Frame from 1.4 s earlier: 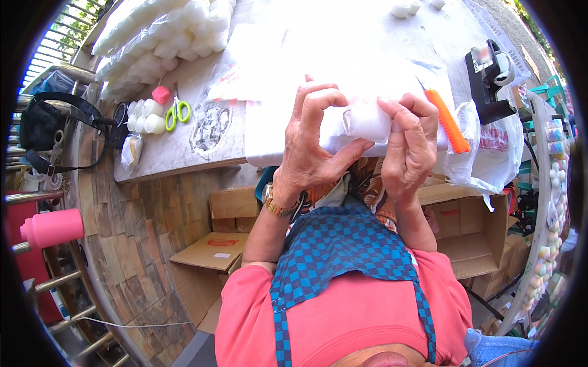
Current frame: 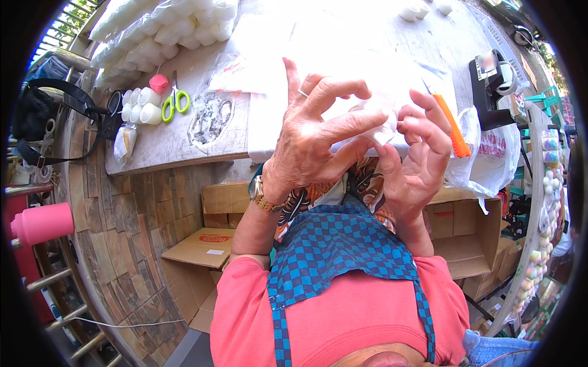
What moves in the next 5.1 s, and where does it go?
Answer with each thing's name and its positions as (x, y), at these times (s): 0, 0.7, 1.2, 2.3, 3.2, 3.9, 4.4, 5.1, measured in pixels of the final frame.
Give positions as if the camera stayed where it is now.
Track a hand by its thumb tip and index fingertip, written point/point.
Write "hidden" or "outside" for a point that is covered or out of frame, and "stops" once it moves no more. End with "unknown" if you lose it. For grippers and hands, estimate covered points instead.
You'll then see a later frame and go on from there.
clear plastic pack of white candles: (375, 121) (372, 116) (380, 107) (379, 104) (366, 100) (363, 107) (361, 100) (358, 85)
left hand: (356, 139)/(385, 114) (368, 131)/(385, 116) (373, 132)/(385, 127) (370, 127)/(379, 120) (357, 116)/(365, 105) (361, 113)/(354, 80) (356, 104)/(347, 77) (374, 88)/(354, 50)
right hand: (381, 140)/(394, 128) (384, 128)/(390, 121) (393, 74)/(385, 68) (387, 71)/(388, 67) (375, 125)/(378, 95) (365, 119)/(378, 95) (364, 107)/(367, 69) (369, 81)/(367, 52)

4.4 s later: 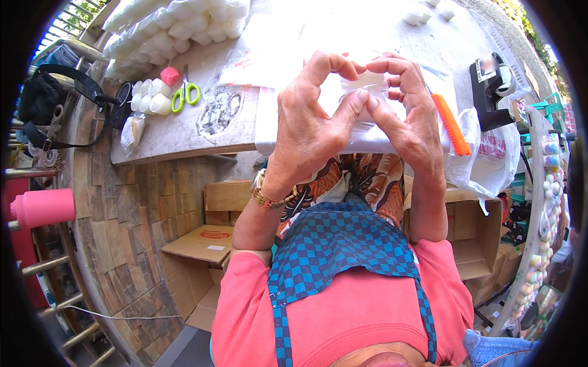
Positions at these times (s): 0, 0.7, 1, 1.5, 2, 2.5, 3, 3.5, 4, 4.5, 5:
clear plastic pack of white candles: (365, 95) (363, 81) (355, 85) (358, 85) (359, 82) (359, 83) (357, 82) (356, 82) (356, 82) (360, 82) (375, 90)
strip of clear adhesive tape: hidden hidden hidden hidden (501, 99) (504, 144) (497, 146) (502, 151) (496, 146) (491, 141) (482, 135)
left hand: (360, 98)/(353, 72) (378, 83)/(359, 49) (356, 80)/(343, 46) (347, 72)/(337, 42) (351, 67)/(337, 39) (349, 67)/(335, 37) (348, 66)/(332, 37) (349, 66)/(333, 37) (351, 65)/(332, 35) (354, 65)/(337, 35) (387, 103)/(369, 65)
right hand: (368, 101)/(371, 66) (373, 78)/(371, 51) (383, 78)/(388, 47) (505, 104)/(506, 104) (507, 98)/(508, 96) (506, 142)/(508, 129) (503, 154)/(500, 134) (507, 159)/(505, 138) (498, 160)/(498, 134) (493, 158)/(495, 139) (493, 151)/(469, 117)

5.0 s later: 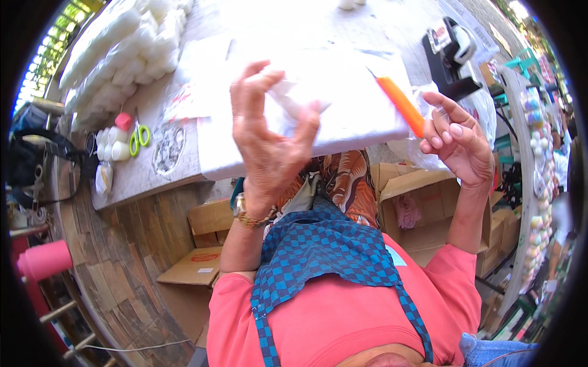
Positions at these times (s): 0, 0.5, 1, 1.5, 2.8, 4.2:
clear plastic pack of white candles: (296, 95) (311, 105) (321, 106) (320, 111) (302, 86) (315, 113)
strip of clear adhesive tape: (439, 110) (333, 58) (354, 95) hidden hidden hidden
left hand: (313, 105)/(281, 72) (343, 130)/(323, 99) (343, 133)/(324, 102) (333, 125)/(307, 94) (314, 94)/(274, 53) (282, 131)/(277, 118)
right hand: (454, 127)/(420, 93) (353, 62)/(311, 54) (375, 103)/(331, 88) (366, 143)/(356, 90) (310, 106)/(328, 103) (333, 148)/(341, 142)

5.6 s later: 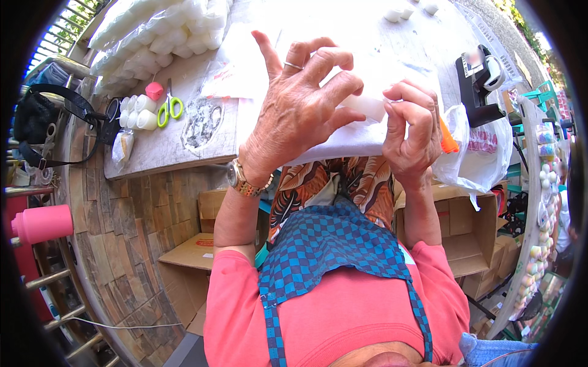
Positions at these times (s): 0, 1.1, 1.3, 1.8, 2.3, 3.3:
clear plastic pack of white candles: (363, 103) (367, 102) (361, 106) (353, 107) (348, 102) (334, 101)
left hand: (357, 113)/(357, 86) (360, 114)/(366, 74) (368, 117)/(370, 78) (362, 100)/(356, 66) (351, 95)/(337, 58) (321, 90)/(315, 59)
right hand: (381, 102)/(392, 106) (381, 103)/(375, 77) (384, 102)/(377, 87) (373, 106)/(370, 92) (361, 111)/(354, 90) (497, 96)/(500, 93)

